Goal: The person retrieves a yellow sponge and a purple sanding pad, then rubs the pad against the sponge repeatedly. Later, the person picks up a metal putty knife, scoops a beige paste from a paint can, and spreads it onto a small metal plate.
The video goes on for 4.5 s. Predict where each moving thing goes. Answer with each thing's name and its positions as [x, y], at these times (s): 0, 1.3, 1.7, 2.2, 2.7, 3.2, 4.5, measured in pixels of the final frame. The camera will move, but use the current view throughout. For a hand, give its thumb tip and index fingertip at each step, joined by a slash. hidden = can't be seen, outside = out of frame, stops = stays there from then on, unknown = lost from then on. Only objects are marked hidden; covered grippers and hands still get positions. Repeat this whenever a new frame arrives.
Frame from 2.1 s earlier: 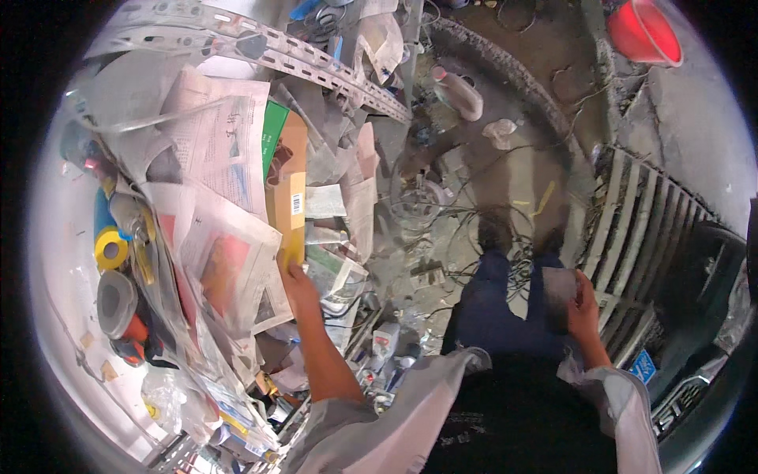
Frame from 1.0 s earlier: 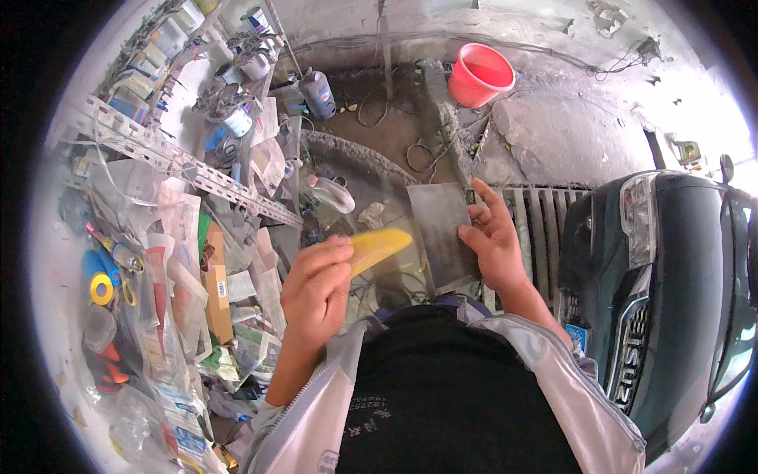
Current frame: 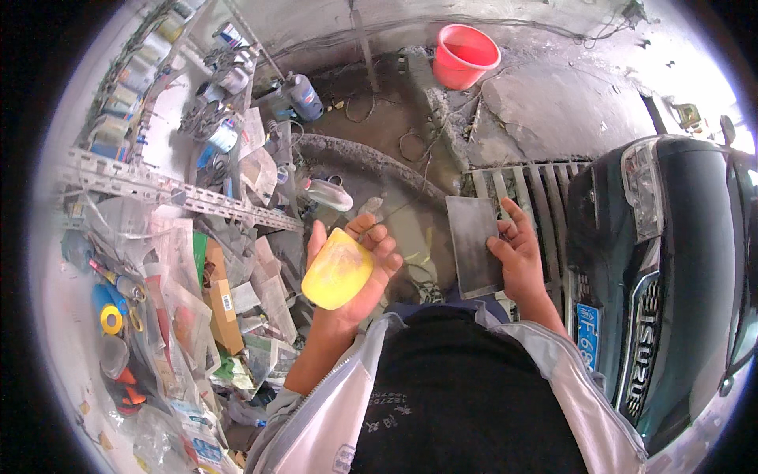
yellow plastic spreader (sponge-like): [338, 269] [521, 172] [493, 105] [506, 76] [558, 46] [587, 43] [651, 34]
gray metal scraper plate: [475, 245] [565, 222] [545, 170] [554, 145] [580, 99] [613, 89] [655, 77]
left hand: [317, 226]/[370, 216] [498, 139]/[532, 147] [481, 85]/[496, 94] [502, 61]/[507, 72] [557, 37]/[553, 40] [589, 36]/[589, 42] [649, 27]/[657, 39]
right hand: [490, 242]/[503, 200] [576, 224]/[584, 199] [558, 170]/[567, 151] [566, 146]/[574, 138] [589, 109]/[595, 105] [619, 94]/[625, 96] [660, 79]/[663, 86]

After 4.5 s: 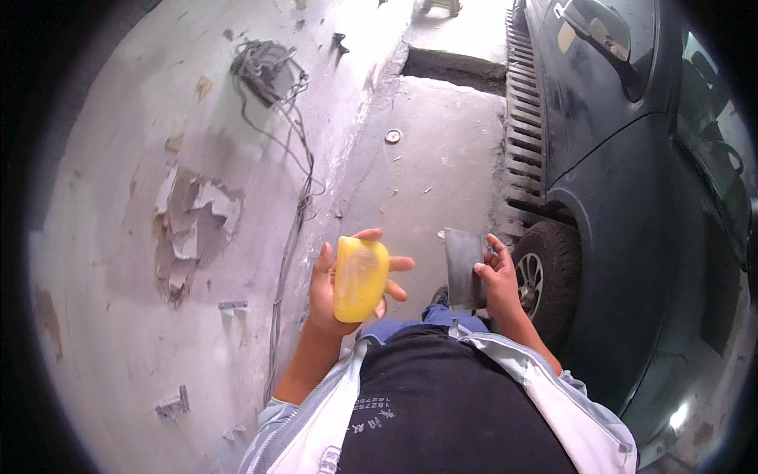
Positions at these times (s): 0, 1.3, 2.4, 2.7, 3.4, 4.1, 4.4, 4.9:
yellow plastic spreader (sponge-like): [360, 278] [415, 25] outside outside outside outside outside outside
gray metal scraper plate: [464, 268] [469, 40] outside outside outside stops
left hand: [322, 241]/[375, 229] [410, 17]/[422, 18] outside outside outside outside outside outside
right hand: [476, 267]/[487, 238] [476, 34]/[485, 31] outside outside outside outside outside outside

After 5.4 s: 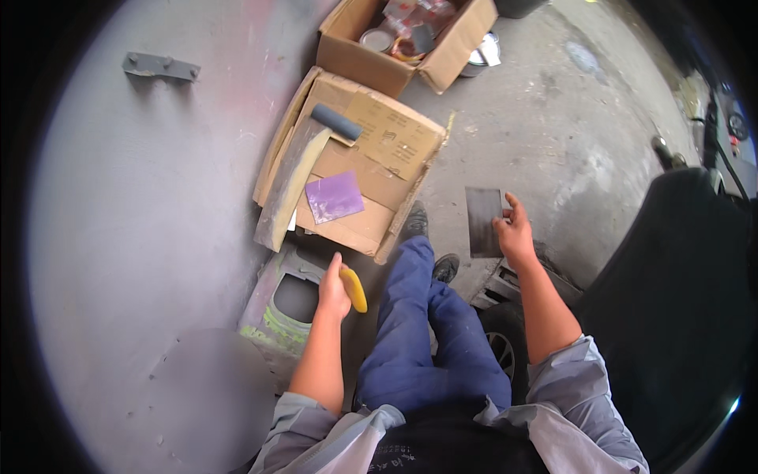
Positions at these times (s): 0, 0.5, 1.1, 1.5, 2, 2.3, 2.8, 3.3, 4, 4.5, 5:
yellow plastic spreader (sponge-like): [353, 289] [343, 239] [365, 267] [454, 255] [679, 118] [632, 63] hidden hidden hidden hidden hidden
gray metal scraper plate: [484, 222] [430, 159] [423, 139] [423, 139] hidden hidden hidden hidden hidden hidden hidden
purple sanding pad: [334, 197] [336, 197] [372, 195] [534, 145] [721, 114] [709, 85] hidden hidden hidden hidden hidden
left hand: [339, 261]/[345, 267] [333, 211]/[311, 217] [357, 240]/[354, 231] [465, 215]/[459, 174] [680, 81]/[675, 90] [625, 20]/[633, 48] unknown
right hand: [495, 222]/[506, 197] [441, 158]/[448, 136] [415, 191]/[431, 186] [538, 159]/[530, 136] [719, 111]/[689, 83] [709, 83]/[690, 63] unknown

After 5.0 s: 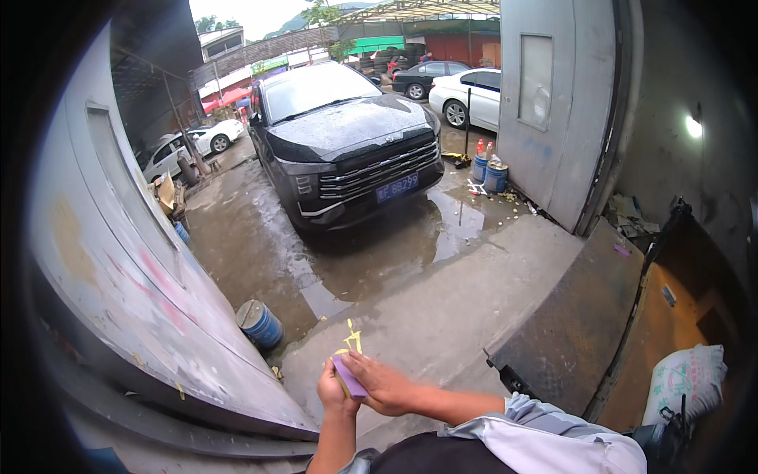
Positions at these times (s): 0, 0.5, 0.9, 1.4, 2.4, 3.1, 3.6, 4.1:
yellow plastic spreader (sponge-like): [343, 365] [341, 353] [333, 337] [331, 346] [356, 356] [358, 356] [351, 353] [347, 347]
purple sanding pad: [349, 378] [360, 376] [352, 354] [404, 333] [370, 313] [377, 356] [374, 387] [367, 360]
left hand: [327, 358]/[343, 350] [324, 347]/[339, 339] [317, 333]/[333, 323] [309, 331]/[321, 325] [336, 343]/[350, 334] [339, 342]/[348, 330] [328, 341]/[338, 327] [329, 333]/[342, 318]
right hand: [355, 394]/[345, 357] [367, 394]/[354, 354] [357, 372]/[344, 329] [400, 352]/[401, 315] [365, 330]/[375, 294] [385, 379]/[369, 345] [384, 408]/[368, 373] [371, 382]/[360, 342]

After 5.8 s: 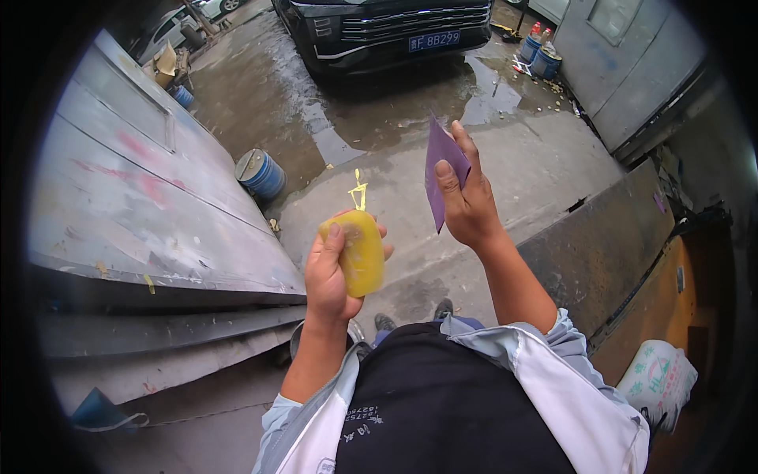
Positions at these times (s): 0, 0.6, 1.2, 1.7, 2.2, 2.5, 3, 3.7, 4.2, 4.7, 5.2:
yellow plastic spreader (sponge-like): [358, 251] [373, 261] [365, 267] [355, 258] [377, 258] [378, 270] [357, 255] [344, 260] [362, 262] [377, 266] [348, 246]
purple sanding pad: [442, 173] [400, 251] [392, 265] [371, 244] [408, 190] [391, 193] [381, 196] [431, 211] [419, 207] [396, 223] [379, 241]
left hand: [331, 227]/[351, 213] [380, 246]/[381, 243] [363, 242]/[372, 233] [349, 230]/[359, 222] [374, 243]/[378, 237] [372, 258]/[376, 249] [341, 234]/[348, 225] [297, 229]/[349, 203] [337, 235]/[371, 227] [354, 253]/[381, 248] [328, 238]/[336, 225]
right hand: [440, 165]/[461, 123] [407, 265]/[381, 216] [403, 290]/[384, 243] [382, 276]/[366, 226] [407, 221]/[418, 165] [386, 204]/[393, 166] [376, 222]/[388, 176] [421, 228]/[435, 185] [415, 229]/[420, 183] [399, 243]/[389, 201] [386, 262]/[372, 222]

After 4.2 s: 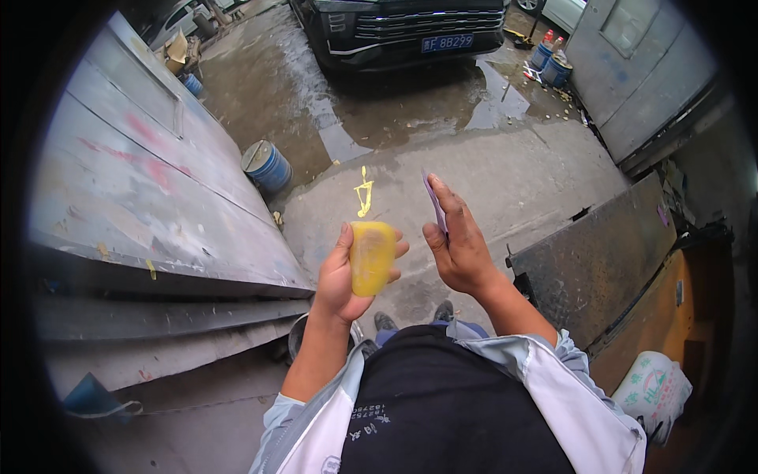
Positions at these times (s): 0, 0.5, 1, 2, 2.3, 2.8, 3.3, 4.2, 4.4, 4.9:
yellow plastic spreader (sponge-like): [372, 257] [387, 262] [358, 241] [360, 235] [356, 233] [342, 229] [371, 232] [373, 216] [381, 216] [380, 222]
purple sanding pad: [435, 205] [410, 220] [392, 237] [383, 287] [381, 287] [448, 239] [405, 226] [396, 215] [392, 188] [392, 189]
left hand: [349, 229]/[383, 223] [365, 248]/[392, 244] [339, 231]/[347, 219] [343, 220]/[358, 214] [340, 217]/[356, 211] [319, 213]/[333, 207] [353, 218]/[365, 210] [357, 204]/[369, 198] [369, 205]/[380, 198] [361, 201]/[374, 196]
right hand: [429, 227]/[437, 181] [411, 240]/[405, 198] [397, 259]/[387, 218] [386, 307]/[366, 264] [387, 305]/[367, 265] [453, 243]/[443, 189] [384, 218]/[423, 177] [381, 196]/[415, 158] [382, 163]/[417, 133] [382, 166]/[417, 132]

